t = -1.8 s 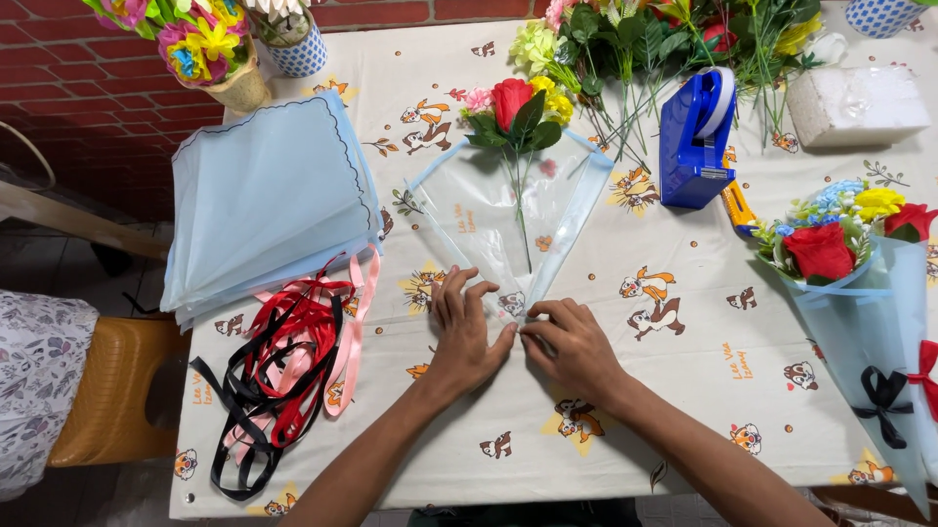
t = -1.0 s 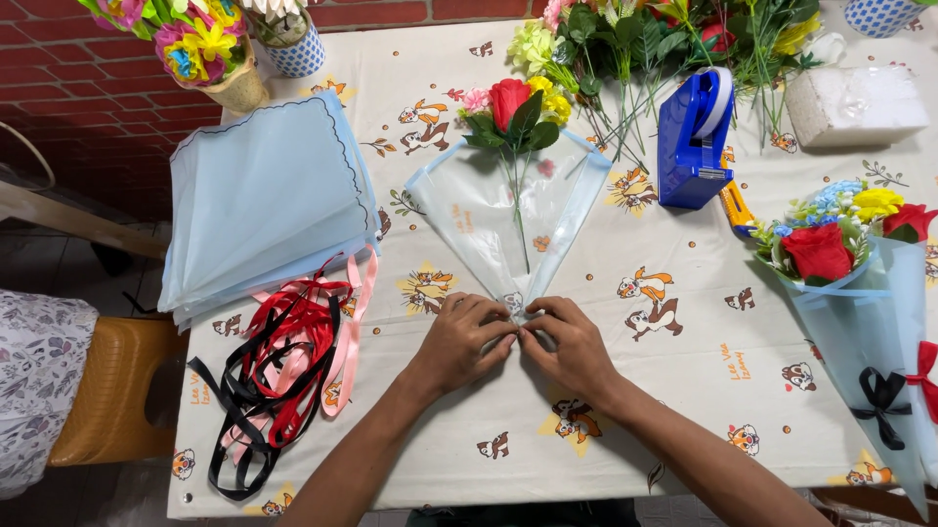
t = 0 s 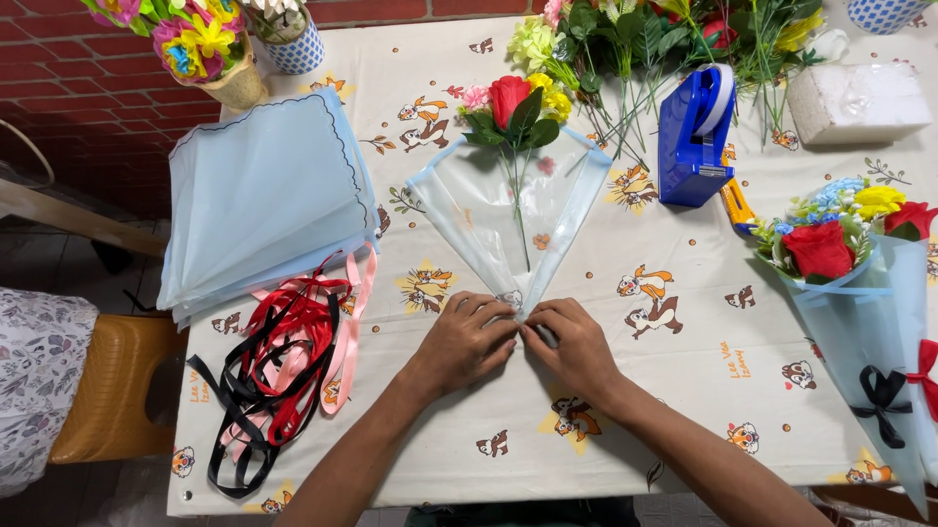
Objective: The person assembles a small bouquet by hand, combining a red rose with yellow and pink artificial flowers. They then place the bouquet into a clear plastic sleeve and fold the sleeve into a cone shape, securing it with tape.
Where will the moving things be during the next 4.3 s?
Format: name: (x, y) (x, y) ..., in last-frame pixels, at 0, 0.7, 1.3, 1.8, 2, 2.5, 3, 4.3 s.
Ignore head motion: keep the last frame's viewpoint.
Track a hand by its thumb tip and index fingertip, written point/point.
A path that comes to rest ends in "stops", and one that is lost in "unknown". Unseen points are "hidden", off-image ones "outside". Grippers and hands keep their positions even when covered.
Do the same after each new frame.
left hand: (514, 343)/(518, 326) (515, 348)/(520, 327) (518, 359)/(525, 329) (516, 358)/(521, 323) (512, 338)/(510, 301) (461, 231)/(435, 206) (447, 211)/(419, 185) (518, 338)/(524, 309)

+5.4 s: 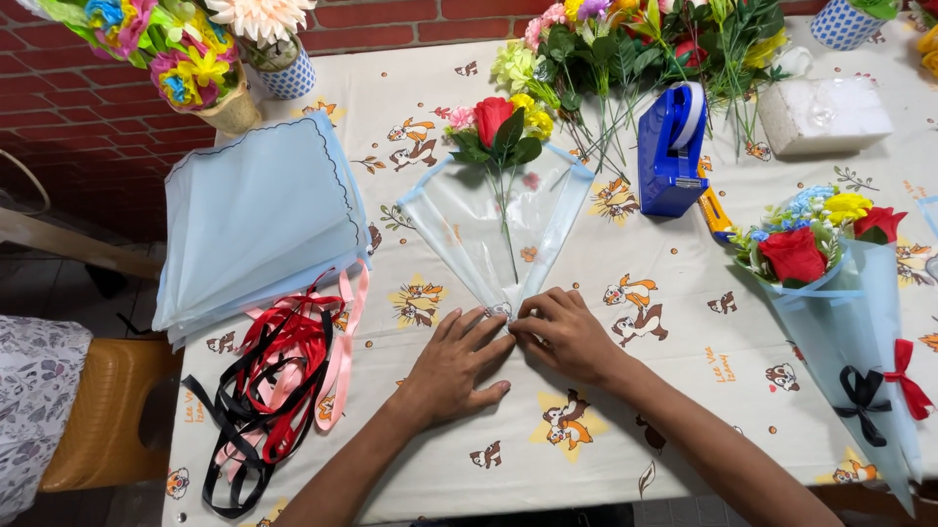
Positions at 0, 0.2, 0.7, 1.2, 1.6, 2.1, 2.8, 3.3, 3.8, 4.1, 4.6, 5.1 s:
right hand: (520, 334)/(515, 328) (519, 338)/(515, 332) (524, 336)/(518, 328) (529, 328)/(520, 320) (528, 330)/(516, 321) (525, 330)/(516, 320) (529, 330)/(515, 326) (551, 301)/(546, 290) (705, 182)/(715, 165) (685, 169)/(686, 175) (689, 167)/(689, 173) (685, 186)/(688, 198)

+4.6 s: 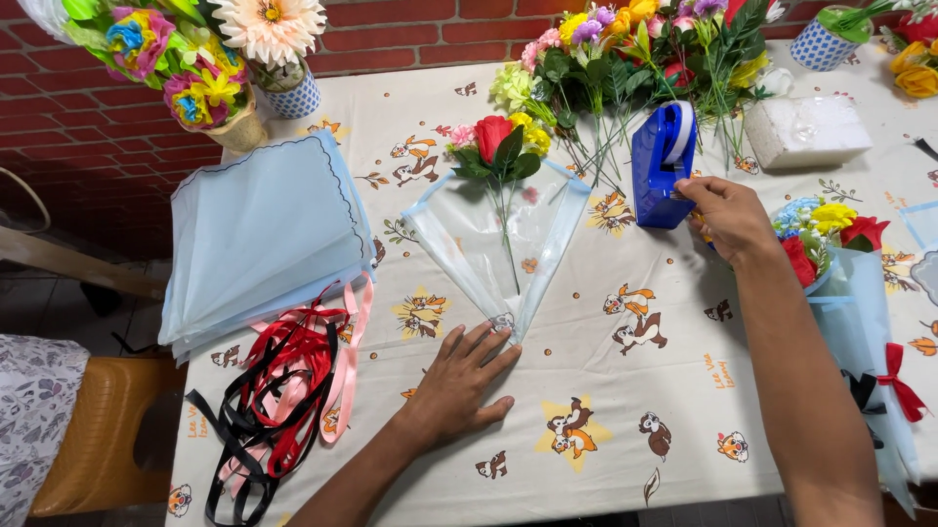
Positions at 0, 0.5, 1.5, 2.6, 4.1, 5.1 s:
piece of clear tape: (679, 186) (680, 196) (581, 259) (497, 311) (510, 301) (510, 306)
right hand: (679, 184)/(679, 189) (676, 202)/(679, 213) (590, 279)/(578, 243) (533, 338)/(508, 318) (518, 326)/(511, 298) (511, 334)/(509, 299)

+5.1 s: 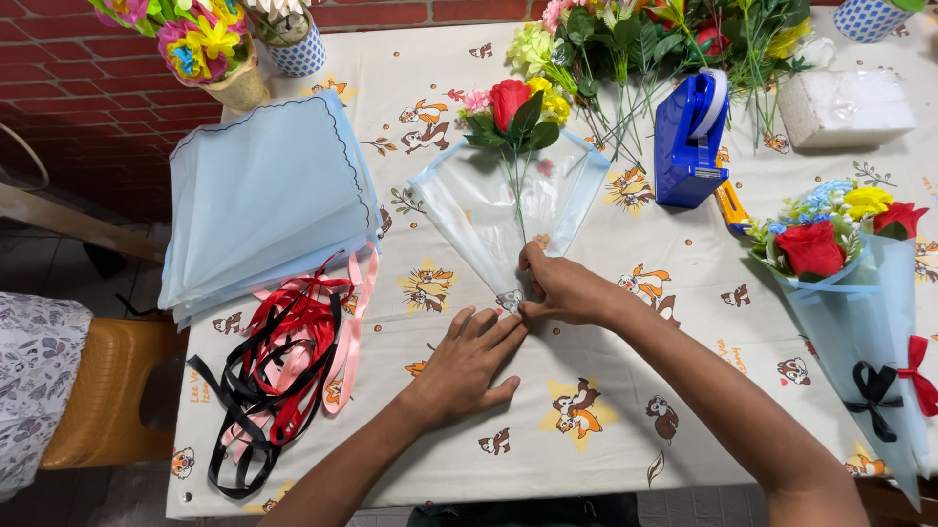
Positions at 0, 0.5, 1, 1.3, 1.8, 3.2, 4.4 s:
right hand: (524, 310)/(524, 273) (525, 316)/(526, 273) (521, 314)/(524, 273) (532, 312)/(528, 272) (535, 310)/(529, 272) (563, 282)/(555, 274) (571, 340)/(587, 344)

